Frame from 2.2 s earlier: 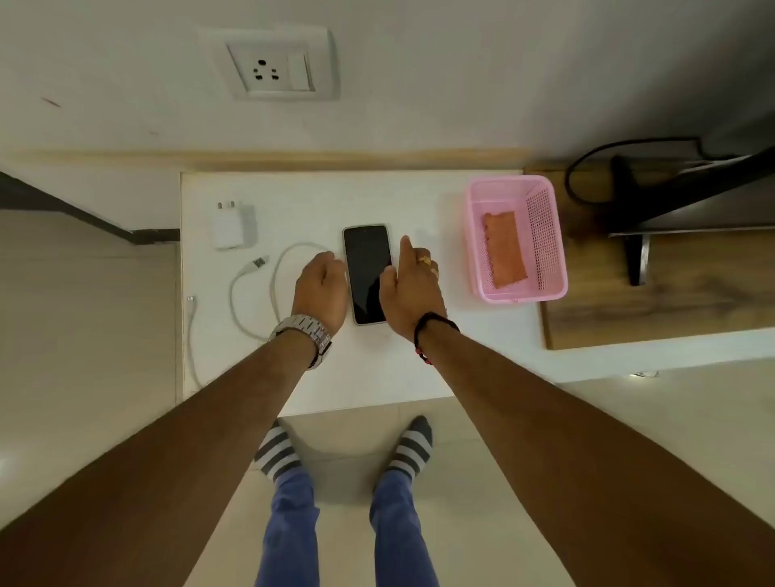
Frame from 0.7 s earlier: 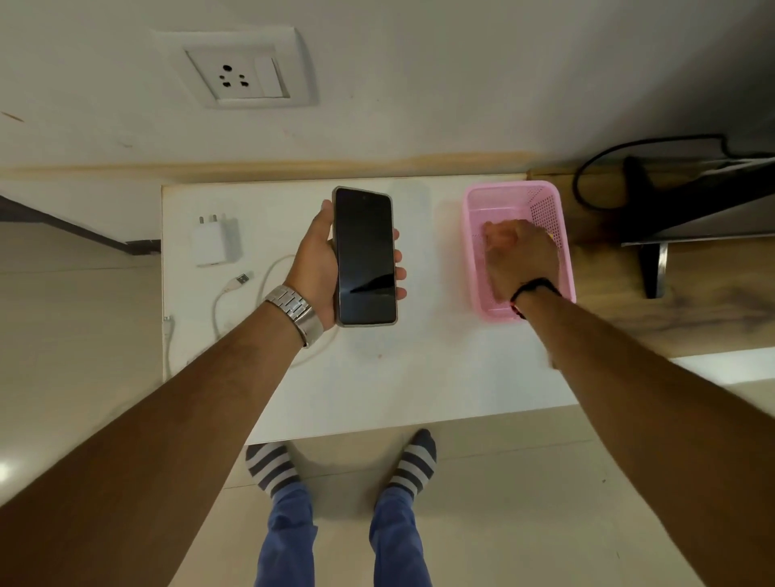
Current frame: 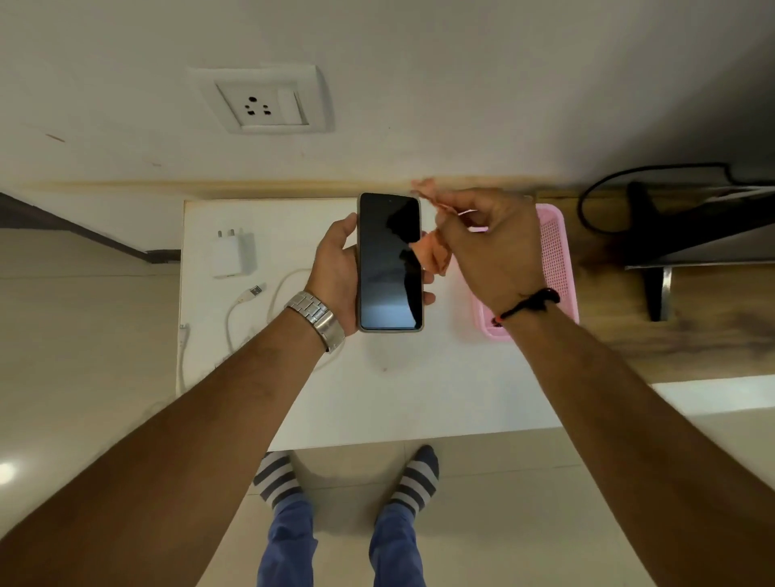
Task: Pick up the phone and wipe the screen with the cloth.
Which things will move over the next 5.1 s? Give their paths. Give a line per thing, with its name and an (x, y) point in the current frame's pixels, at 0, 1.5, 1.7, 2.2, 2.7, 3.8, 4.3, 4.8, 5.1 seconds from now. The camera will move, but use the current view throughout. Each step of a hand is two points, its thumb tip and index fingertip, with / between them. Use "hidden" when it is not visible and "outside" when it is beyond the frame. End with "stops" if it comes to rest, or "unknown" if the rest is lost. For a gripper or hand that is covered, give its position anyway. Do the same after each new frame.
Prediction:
black smartphone: (390, 261) (374, 231) (382, 251) (376, 236) (379, 226) (351, 201) (369, 195) (372, 197) (364, 221)
orange cleaning cloth: (432, 240) (335, 250) (353, 170) (345, 155) (325, 206) (384, 238) (338, 288) (308, 293) (380, 167)
left hand: (366, 218)/(418, 238) (342, 198)/(394, 206) (348, 207)/(395, 225) (347, 186)/(386, 203) (346, 182)/(391, 203) (308, 157)/(380, 170) (322, 156)/(396, 177) (322, 149)/(399, 178) (325, 167)/(398, 183)
right hand: (448, 209)/(428, 189) (360, 290)/(332, 270) (374, 191)/(346, 158) (349, 183)/(333, 163) (336, 249)/(328, 228) (447, 284)/(401, 250) (402, 334)/(355, 295) (370, 348)/(323, 312) (433, 204)/(401, 194)

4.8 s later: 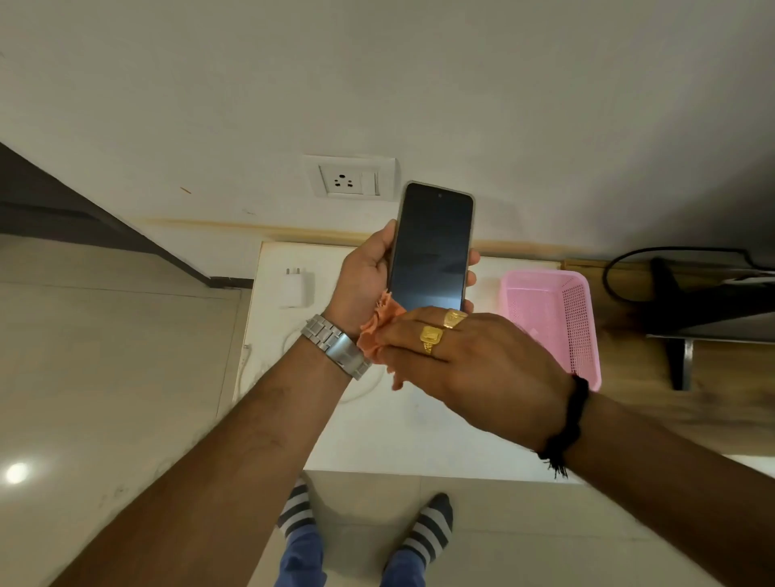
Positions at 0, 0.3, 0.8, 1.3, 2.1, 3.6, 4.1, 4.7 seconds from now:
black smartphone: (430, 260) (424, 279) (425, 278) (421, 278) (439, 314) (431, 304) (416, 249) (409, 260)
orange cleaning cloth: (380, 330) (445, 244) (443, 220) (422, 280) (442, 222) (412, 244) (383, 300) (378, 328)
left hand: (398, 224)/(451, 247) (398, 236)/(454, 254) (400, 238)/(456, 250) (400, 237)/(447, 249) (428, 251)/(488, 283) (435, 268)/(454, 277) (392, 223)/(436, 247) (376, 221)/(437, 238)
right hand: (420, 380)/(388, 347) (480, 273)/(456, 263) (473, 246)/(453, 234) (459, 319)/(432, 303) (470, 255)/(448, 233) (434, 232)/(413, 220) (395, 291)/(379, 285) (419, 383)/(399, 340)

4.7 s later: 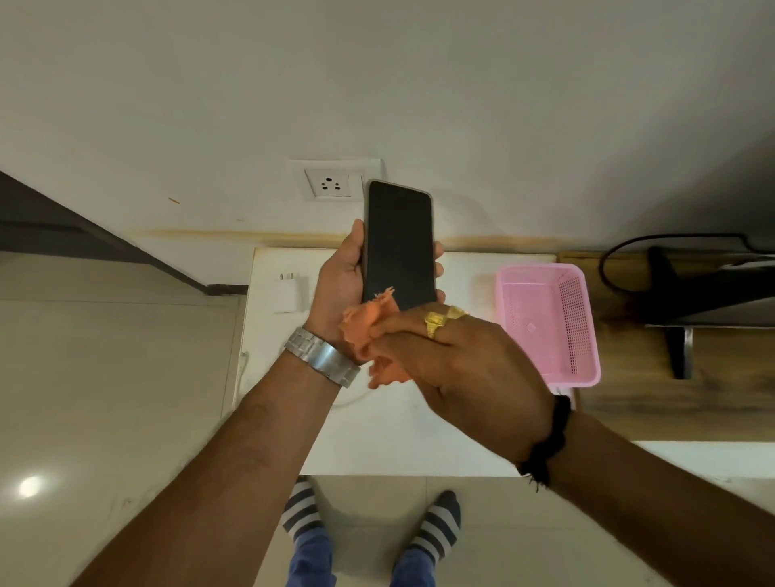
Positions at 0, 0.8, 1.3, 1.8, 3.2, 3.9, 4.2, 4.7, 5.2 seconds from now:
black smartphone: (398, 261) (411, 267) (409, 267) (413, 290) (409, 286) (414, 289) (410, 278) (419, 290) (427, 291)
orange cleaning cloth: (368, 332) (378, 310) (380, 309) (396, 245) (452, 260) (500, 187) (402, 273) (422, 256) (427, 250)
left hand: (363, 224)/(426, 237) (376, 244)/(439, 257) (376, 240)/(438, 256) (387, 247)/(434, 259) (372, 233)/(436, 251) (377, 237)/(445, 254) (384, 245)/(426, 248) (394, 256)/(428, 267) (407, 252)/(443, 260)
right hand: (412, 385)/(390, 343) (395, 328)/(378, 313) (388, 329)/(377, 311) (408, 252)/(393, 244) (467, 234)/(442, 242) (529, 152)/(494, 160) (406, 287)/(418, 214) (429, 313)/(404, 277) (438, 290)/(414, 268)

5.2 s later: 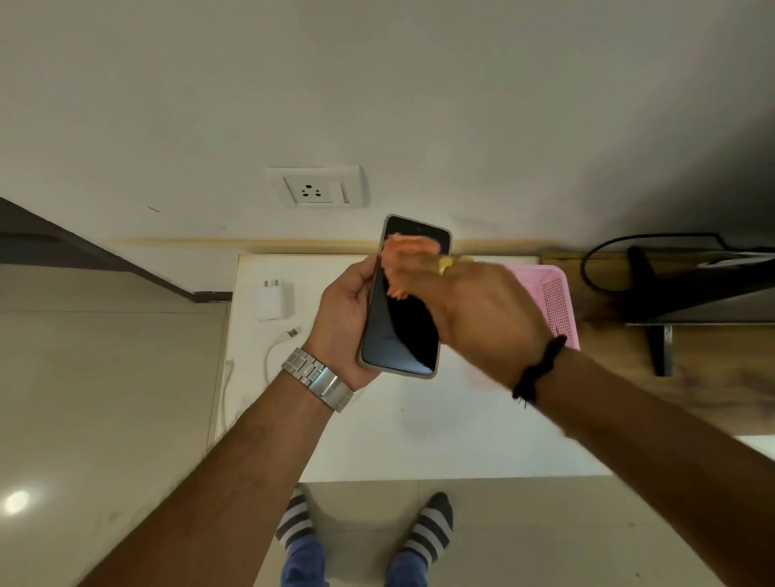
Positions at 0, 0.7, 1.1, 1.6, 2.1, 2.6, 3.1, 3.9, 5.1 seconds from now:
black smartphone: (406, 298) (400, 311) (394, 306) (388, 296) (388, 279) (382, 279) (404, 287) (406, 303) (408, 305)
orange cleaning cloth: (403, 258) (388, 262) (424, 228) (419, 259) (407, 331) (416, 337) (388, 302) (392, 222) (396, 206)
left hand: (384, 260)/(421, 267) (376, 272)/(413, 276) (365, 262)/(421, 269) (357, 252)/(420, 257) (350, 238)/(414, 246) (346, 239)/(409, 247) (372, 253)/(429, 262) (374, 257)/(421, 272) (381, 255)/(435, 267)
right hand: (415, 296)/(392, 275) (407, 293)/(383, 280) (441, 254)/(411, 251) (462, 292)/(421, 276) (439, 389)/(408, 357) (449, 391)/(418, 356) (400, 346)/(381, 340) (403, 254)/(385, 249) (416, 242)/(399, 236)

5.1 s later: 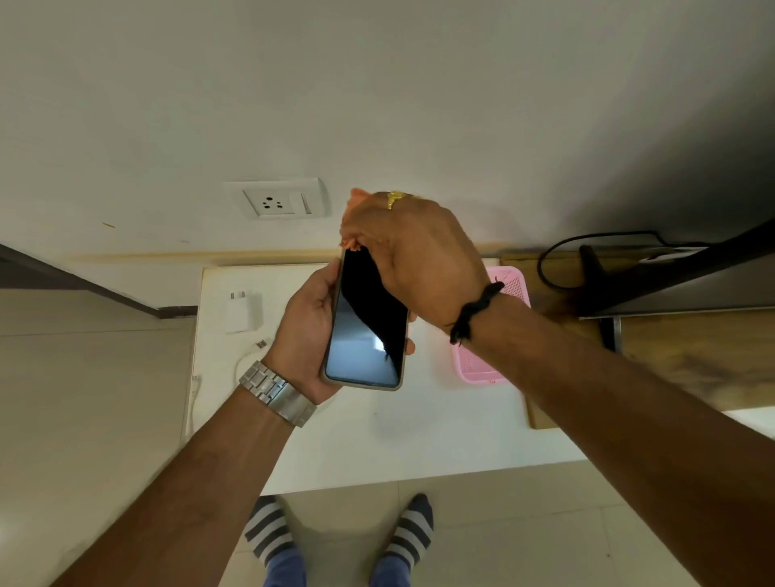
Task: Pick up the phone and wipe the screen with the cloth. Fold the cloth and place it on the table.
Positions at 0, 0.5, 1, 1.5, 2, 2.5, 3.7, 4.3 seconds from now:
black smartphone: (369, 310) (354, 293) (354, 280) (371, 288) (362, 285) (353, 282) (348, 291) (356, 324)
orange cleaning cloth: (352, 215) (380, 231) (362, 304) (355, 238) (352, 226) (387, 250) (362, 305) (390, 311)
left hand: (342, 262)/(393, 272) (318, 249)/(379, 253) (317, 243)/(375, 249) (290, 235)/(393, 256) (288, 231)/(379, 253) (322, 237)/(381, 250) (315, 251)/(363, 262) (355, 309)/(358, 310)
right hand: (374, 249)/(357, 243) (406, 258)/(380, 263) (396, 350)/(364, 337) (371, 270)/(349, 265) (365, 247)/(351, 251) (423, 273)/(389, 272) (379, 336)/(356, 323) (407, 307)/(400, 295)

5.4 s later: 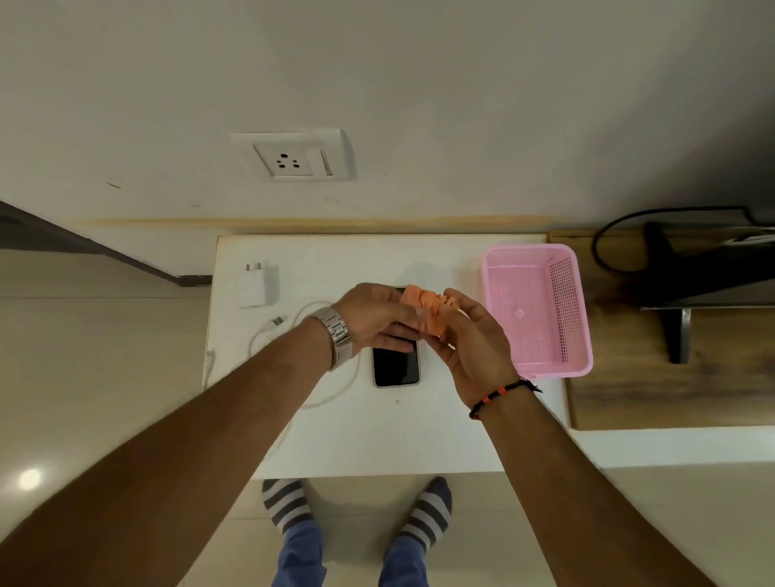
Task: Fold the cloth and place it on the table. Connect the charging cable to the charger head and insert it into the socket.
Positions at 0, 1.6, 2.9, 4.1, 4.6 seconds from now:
orange cleaning cloth: (427, 310) (449, 340) (422, 333) stops
white charger head: (252, 287) (252, 287) (252, 287) (186, 292) (176, 288)
left hand: (426, 316)/(419, 316) (460, 294)/(468, 281) (212, 291)/(221, 294) (181, 282)/(178, 293) (166, 278)/(170, 285)
right hand: (438, 310)/(441, 294) (452, 350)/(447, 349) (285, 302)/(285, 303) (237, 323)/(270, 336) (251, 317)/(273, 332)

